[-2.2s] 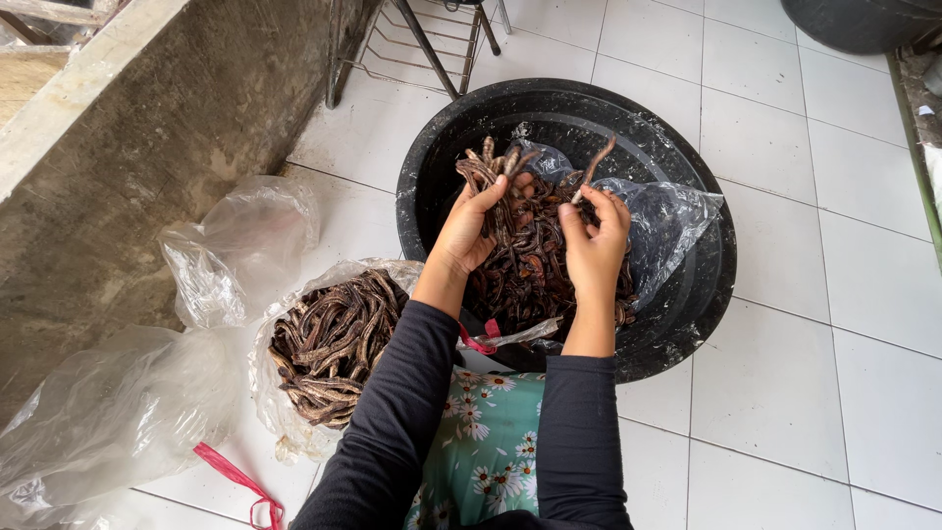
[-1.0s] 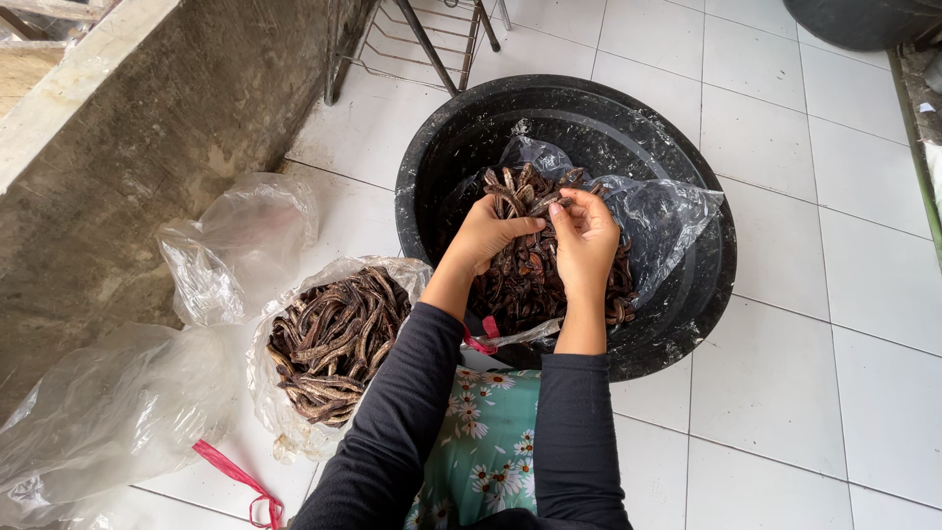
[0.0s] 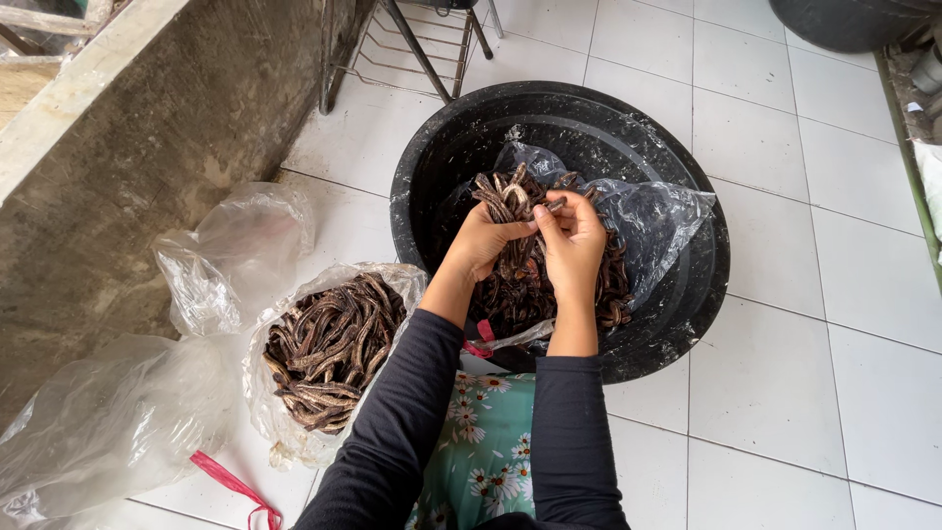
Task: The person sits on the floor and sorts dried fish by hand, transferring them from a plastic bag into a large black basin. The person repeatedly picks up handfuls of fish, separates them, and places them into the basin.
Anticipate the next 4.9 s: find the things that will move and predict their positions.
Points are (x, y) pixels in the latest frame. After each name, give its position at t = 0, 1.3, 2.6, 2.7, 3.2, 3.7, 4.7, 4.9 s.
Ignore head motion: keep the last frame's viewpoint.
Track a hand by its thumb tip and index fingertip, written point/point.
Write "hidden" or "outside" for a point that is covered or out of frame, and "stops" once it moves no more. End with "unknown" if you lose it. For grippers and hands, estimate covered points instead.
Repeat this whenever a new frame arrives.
bunch of dried fish: (512, 199) (509, 201) (500, 202) (499, 200) (478, 205) (478, 198) hidden hidden
left hand: (532, 221)/(528, 207) (527, 204)/(531, 208) (521, 212)/(520, 201) (519, 214)/(522, 199) (497, 200)/(495, 190) (487, 195)/(502, 190) (521, 185)/(505, 148) (424, 269)/(409, 243)
right hand: (537, 206)/(549, 191) (530, 213)/(536, 196) (588, 201)/(593, 197) (590, 203)/(599, 193) (568, 210)/(604, 188) (571, 210)/(585, 196) (528, 210)/(540, 192) (533, 208)/(546, 192)

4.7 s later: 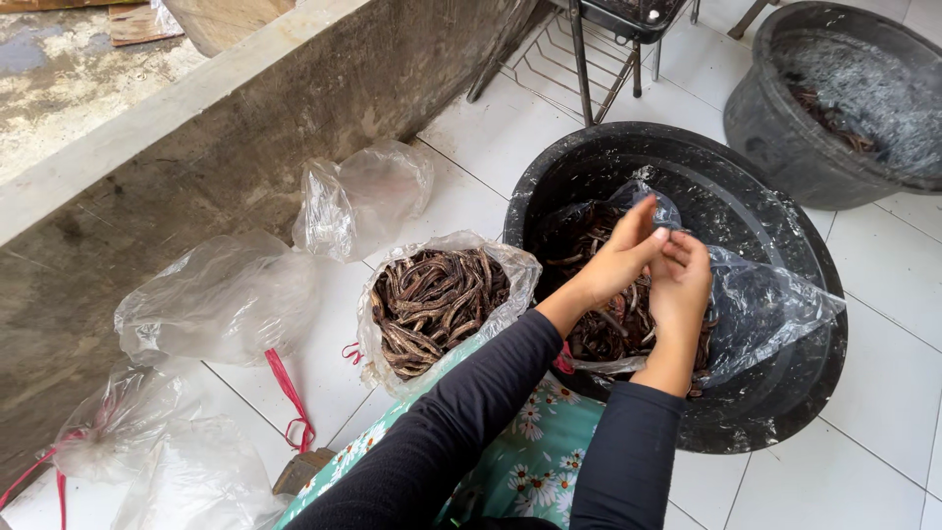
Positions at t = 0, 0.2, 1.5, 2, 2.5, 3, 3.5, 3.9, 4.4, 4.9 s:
bunch of dried fish: hidden hidden (602, 223) (659, 250) (656, 267) (641, 265) (644, 256) (617, 245) (603, 230) (606, 234)
left hand: (668, 225)/(660, 187) (551, 269)/(547, 242) (595, 216)/(606, 208) (661, 277)/(648, 245) (665, 269)/(667, 254) (654, 263)/(653, 257) (656, 266)/(652, 255) (630, 242)/(633, 233) (617, 234)/(619, 223) (619, 232)/(622, 225)
right hand: (655, 251)/(672, 238) (663, 251)/(680, 240) (678, 253)/(672, 236) (680, 265)/(714, 249) (690, 263)/(695, 257) (684, 256)/(701, 244) (677, 255)/(693, 243) (718, 260)/(750, 255) (727, 263)/(747, 258) (690, 258)/(734, 245)

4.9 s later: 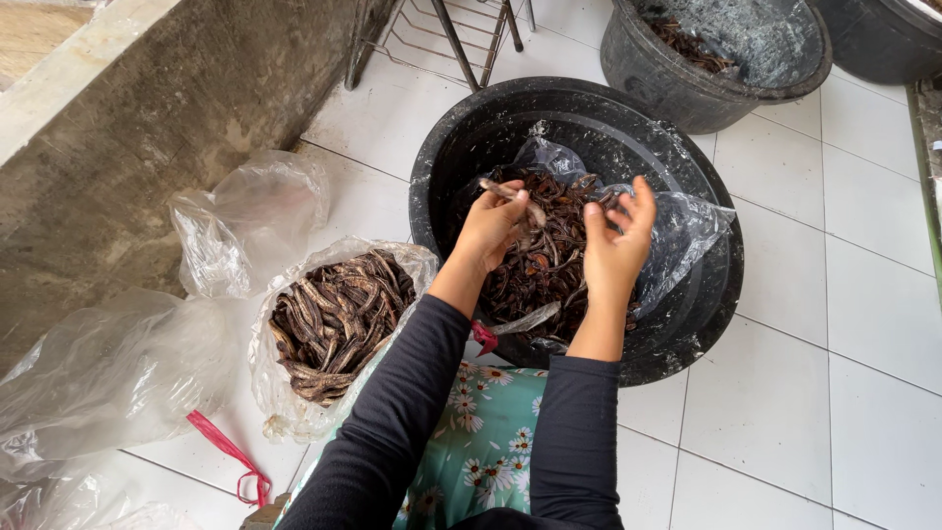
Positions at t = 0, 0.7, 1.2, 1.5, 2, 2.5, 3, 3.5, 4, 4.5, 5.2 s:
bunch of dried fish: (512, 199) (556, 200) hidden hidden hidden hidden hidden hidden hidden hidden hidden
bunch of dried fish: hidden hidden hidden hidden hidden hidden (307, 238) (565, 180) (539, 192) (532, 210) (522, 222)
left hand: (523, 194)/(526, 186) (552, 206)/(550, 190) (342, 295)/(338, 289) (383, 271)/(407, 251) (375, 272)/(388, 255) (356, 279)/(383, 256) (319, 267)/(319, 233) (589, 206)/(584, 187) (562, 194)/(557, 206) (542, 199)/(543, 211) (544, 212)/(541, 211)
right hand: (592, 206)/(629, 183) (561, 213)/(565, 206) (593, 208)/(608, 193) (581, 206)/(590, 193) (581, 206)/(588, 196) (583, 206)/(589, 196) (598, 200)/(602, 189) (613, 210)/(628, 185) (657, 207)/(669, 196) (621, 202)/(624, 198) (626, 206)/(636, 191)

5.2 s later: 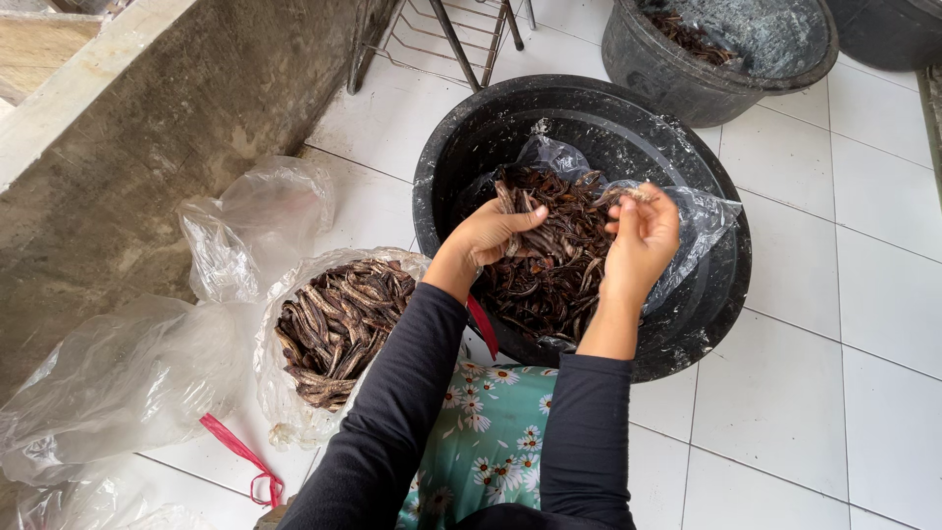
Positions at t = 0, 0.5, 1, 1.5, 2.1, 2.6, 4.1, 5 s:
bunch of dried fish: (523, 221) (530, 209) (533, 213) (540, 212) (530, 200) (534, 200) (528, 199) (542, 211)
left hand: (544, 210)/(542, 209) (539, 198)/(538, 197) (548, 240)/(550, 200) (554, 249)/(550, 200) (549, 217)/(544, 193) (552, 218)/(547, 193) (547, 219)/(541, 191) (560, 247)/(564, 210)
right hand: (626, 202)/(636, 187) (576, 218)/(567, 207) (621, 206)/(629, 186) (548, 221)/(557, 205) (550, 239)/(553, 226) (556, 240)/(574, 206) (608, 201)/(610, 183) (561, 217)/(571, 193)

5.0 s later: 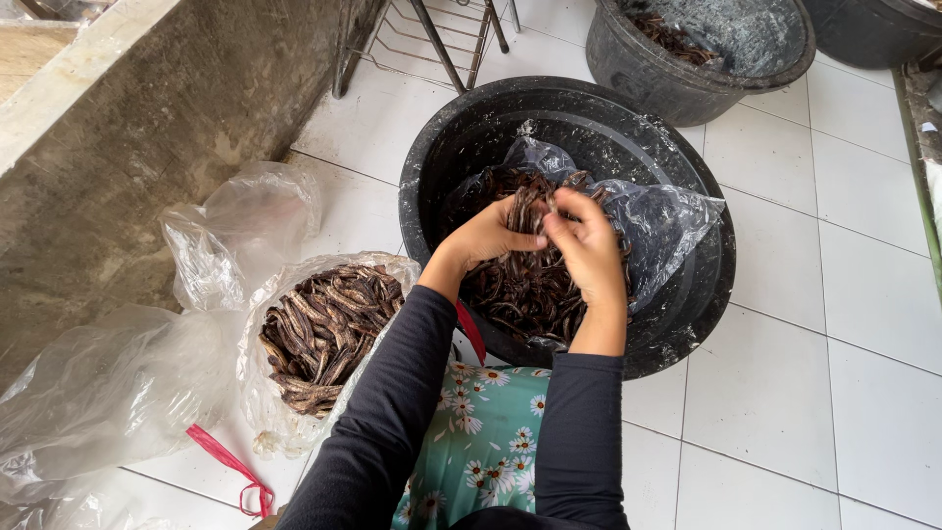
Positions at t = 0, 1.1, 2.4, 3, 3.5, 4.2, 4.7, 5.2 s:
bunch of dried fish: (527, 211) (505, 195) (506, 212) (515, 204) (507, 211) (517, 202) (524, 195) hidden
left hand: (546, 246)/(549, 210) (524, 210)/(517, 193) (516, 202)/(517, 188) (513, 202)/(511, 183) (512, 198)/(505, 177) (516, 217)/(528, 196) (525, 206)/(527, 190) (532, 206)/(525, 172)
right hand: (546, 217)/(555, 193) (552, 213)/(555, 204) (585, 195)/(597, 183) (525, 233)/(550, 199) (516, 238)/(522, 218) (588, 201)/(590, 184) (536, 212)/(537, 202) (554, 211)/(569, 192)

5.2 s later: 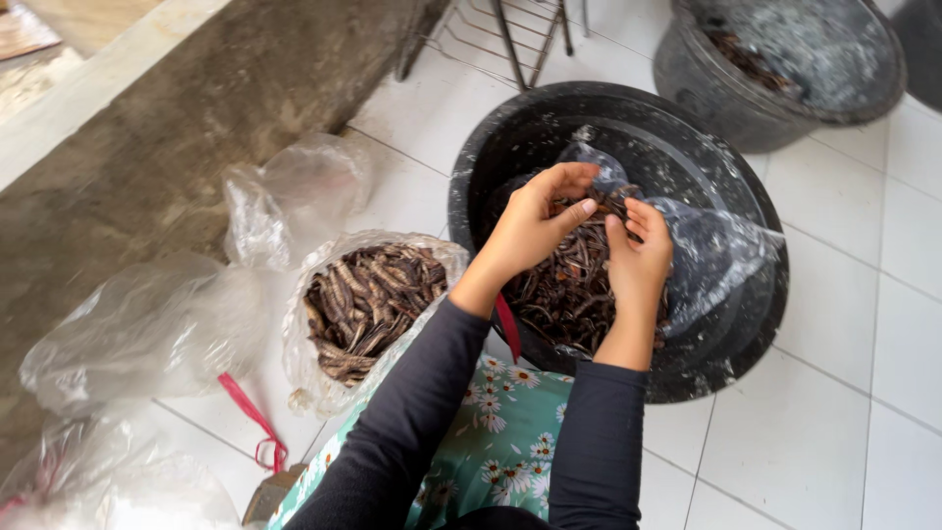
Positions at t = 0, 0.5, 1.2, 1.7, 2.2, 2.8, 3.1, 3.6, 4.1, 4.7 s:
bunch of dried fish: hidden hidden hidden hidden (412, 252) (658, 175) (624, 168) (610, 177) (603, 179) (638, 197)
left hand: (593, 206)/(591, 171) (395, 333)/(424, 248) (382, 325)/(402, 256) (398, 329)/(414, 262) (394, 267)/(394, 225) (644, 187)/(631, 174) (616, 179)/(606, 182) (605, 188)/(584, 180) (605, 197)/(578, 185) (619, 213)/(602, 203)
right hand: (609, 215)/(627, 198) (596, 216)/(608, 201) (590, 217)/(602, 202) (585, 218)/(595, 204) (589, 216)/(598, 201) (683, 205)/(684, 206) (699, 231)/(696, 225) (674, 215)/(685, 203) (640, 212)/(653, 195) (651, 205)/(649, 208)

